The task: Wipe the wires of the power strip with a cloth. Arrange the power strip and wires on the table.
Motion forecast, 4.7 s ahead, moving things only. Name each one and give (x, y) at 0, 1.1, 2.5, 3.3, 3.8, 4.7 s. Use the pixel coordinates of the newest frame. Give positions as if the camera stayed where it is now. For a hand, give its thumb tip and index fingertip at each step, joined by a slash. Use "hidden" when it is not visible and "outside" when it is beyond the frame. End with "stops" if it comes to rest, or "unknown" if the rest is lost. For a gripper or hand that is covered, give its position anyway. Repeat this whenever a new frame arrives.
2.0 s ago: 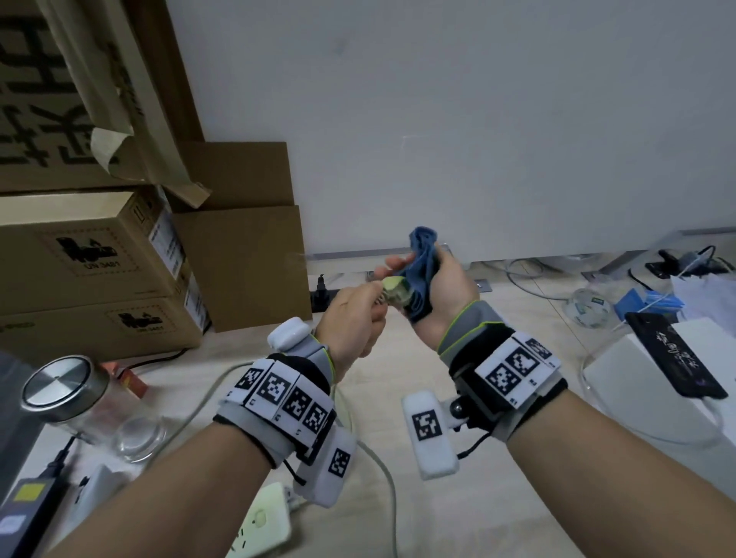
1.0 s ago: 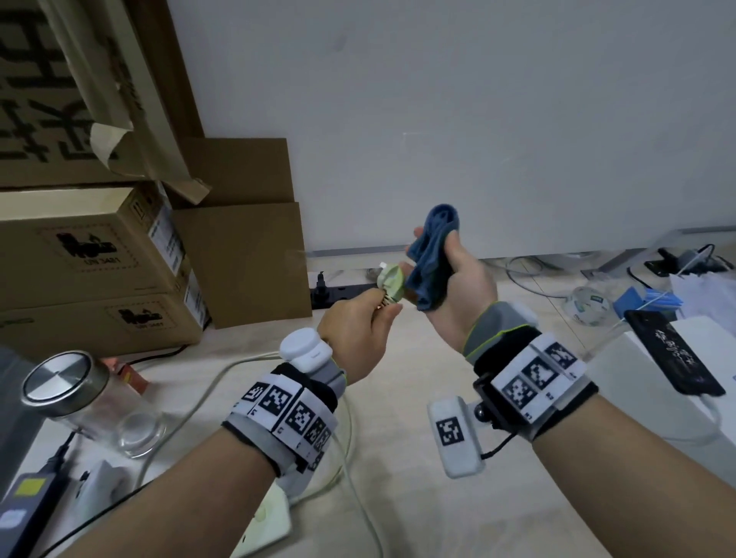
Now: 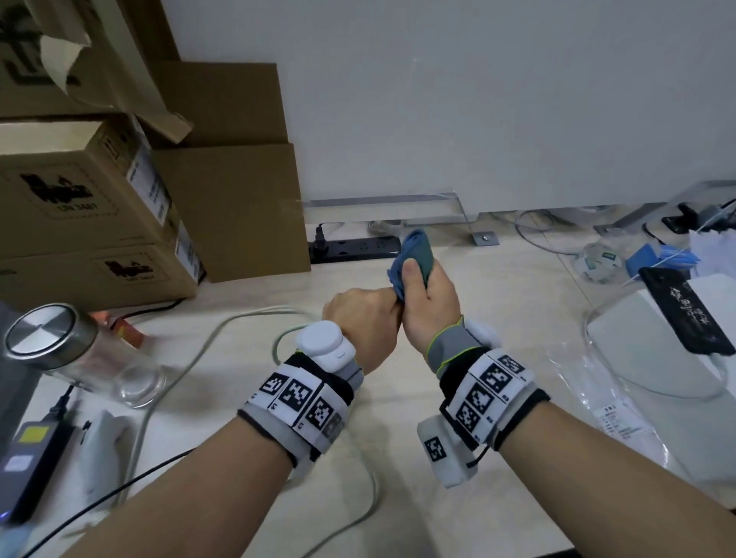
blue cloth: (412, 260) (297, 371) outside outside stops
pale green power strip with cord: (270, 313) (253, 457) (253, 457) (210, 481) (291, 438) (459, 401)
left hand: (394, 300)/(388, 316) (245, 368)/(270, 365) outside (198, 518)/(173, 457) (283, 475)/(276, 420) (464, 430)/(428, 388)
right hand: (412, 258)/(402, 263) (293, 344)/(270, 362) outside (227, 489)/(214, 443) (378, 418)/(390, 394) (469, 424)/(477, 422)

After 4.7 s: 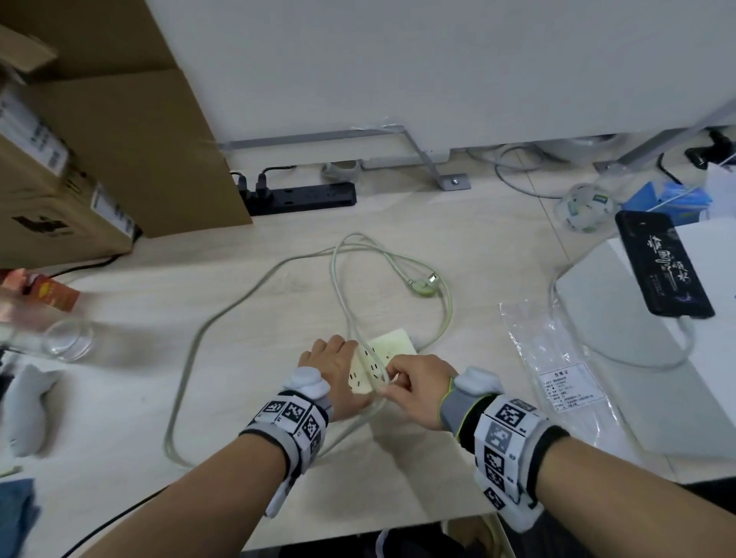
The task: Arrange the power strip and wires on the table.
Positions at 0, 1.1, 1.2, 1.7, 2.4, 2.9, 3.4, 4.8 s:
pale green power strip with cord: (378, 361) (367, 363) (389, 372) (408, 401) (430, 389) (439, 357) (484, 373) (485, 371)
left hand: (381, 392)/(356, 346) (280, 324)/(261, 304) (258, 323)/(244, 309) (329, 272)/(335, 254) (330, 245)/(333, 239) (377, 327)/(373, 309) (472, 385)/(454, 372) (425, 305)/(415, 305)
right hand: (376, 387)/(387, 385) (437, 265)/(429, 269) (447, 268)/(440, 271) (460, 297)/(458, 291) (481, 294)/(466, 293) (482, 271)/(479, 268) (544, 349)/(545, 343) (553, 242)/(547, 235)

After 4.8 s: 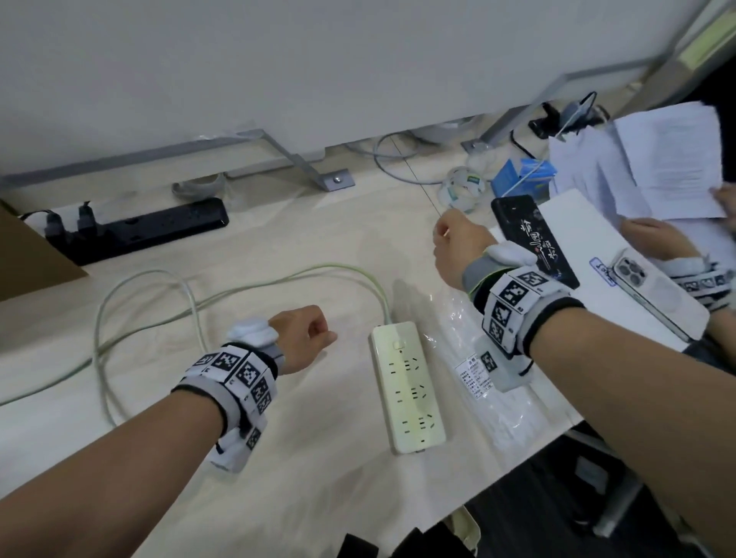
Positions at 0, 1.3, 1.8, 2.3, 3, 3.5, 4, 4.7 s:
pale green power strip with cord: (407, 385) (334, 335) (373, 330) (400, 337) (398, 328) (390, 326) (392, 304) (396, 381)
white zip tie: (435, 204) hidden hidden hidden hidden (326, 211) (344, 141) hidden
left hand: (333, 331)/(322, 333) (232, 260)/(241, 260) (339, 298)/(326, 289) (368, 319)/(357, 320) (257, 214)/(260, 223) (287, 194)/(289, 197) (280, 223)/(274, 207) (52, 451)/(0, 458)
right hand: (444, 243)/(437, 235) (371, 226)/(377, 237) (357, 214)/(372, 219) (367, 230)/(370, 230) (345, 204)/(344, 202) (334, 214)/(336, 208) (331, 132)/(336, 151) (231, 353)/(206, 347)

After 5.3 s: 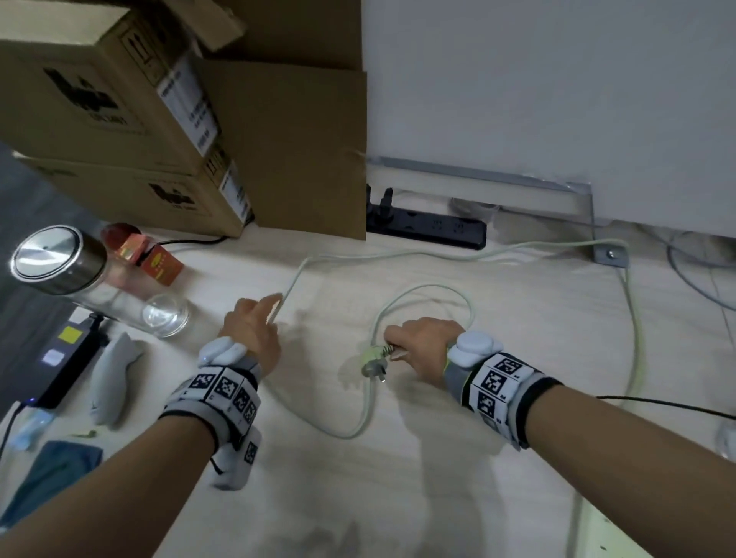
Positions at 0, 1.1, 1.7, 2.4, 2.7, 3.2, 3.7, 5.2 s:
pale green power strip with cord: (605, 535) outside (625, 441) (591, 512) (603, 487) (609, 487) (614, 528) (569, 485)
white zip tie: hidden (404, 365) hidden hidden hidden hidden hidden (677, 248)
left hand: (271, 323)/(276, 296) (369, 317)/(363, 318) (318, 331)/(333, 345) (328, 396)/(347, 312) (345, 349)/(355, 288) (347, 306)/(342, 246) (379, 306)/(375, 248) (575, 298)/(553, 283)
right hand: (391, 350)/(390, 343) (398, 367)/(396, 338) (374, 331)/(376, 342) (393, 304)/(399, 314) (396, 267)/(404, 272) (411, 252)/(435, 241) (430, 261)/(444, 261) (695, 294)/(678, 307)

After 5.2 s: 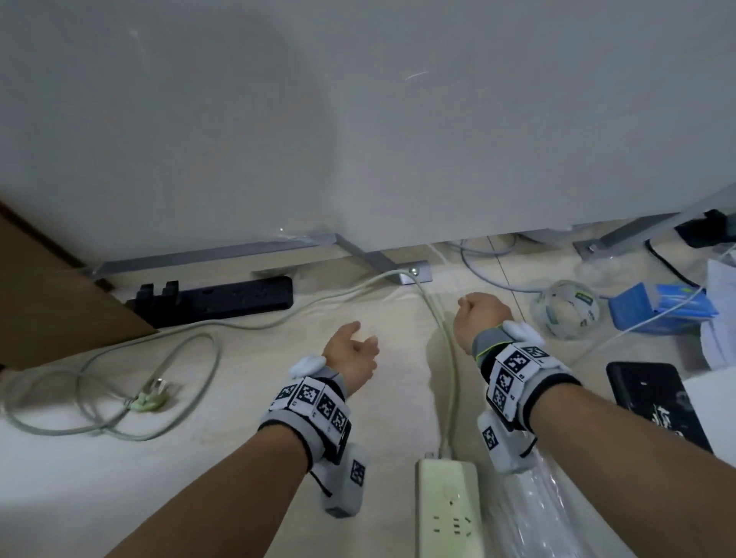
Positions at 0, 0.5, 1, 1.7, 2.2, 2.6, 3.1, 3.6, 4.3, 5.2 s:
white zip tie: (443, 262) (397, 289) (392, 296) (397, 270) (402, 276) (401, 276) (402, 276) (401, 276) (399, 274) (388, 272)
left hand: (373, 337)/(359, 324) (360, 287)/(358, 270) (367, 276)/(363, 267) (390, 282)/(392, 288) (389, 279)/(392, 285) (388, 280)/(393, 288) (390, 281)/(395, 288) (389, 280)/(393, 287) (395, 282)/(398, 286) (387, 278)/(399, 281)
right hand: (467, 301)/(462, 316) (425, 266)/(415, 269) (405, 258)/(405, 263) (396, 274)/(403, 293) (403, 279)/(403, 286) (403, 278)/(401, 284) (404, 279)/(401, 286) (402, 279)/(398, 288) (399, 275)/(397, 288) (406, 343)/(408, 329)

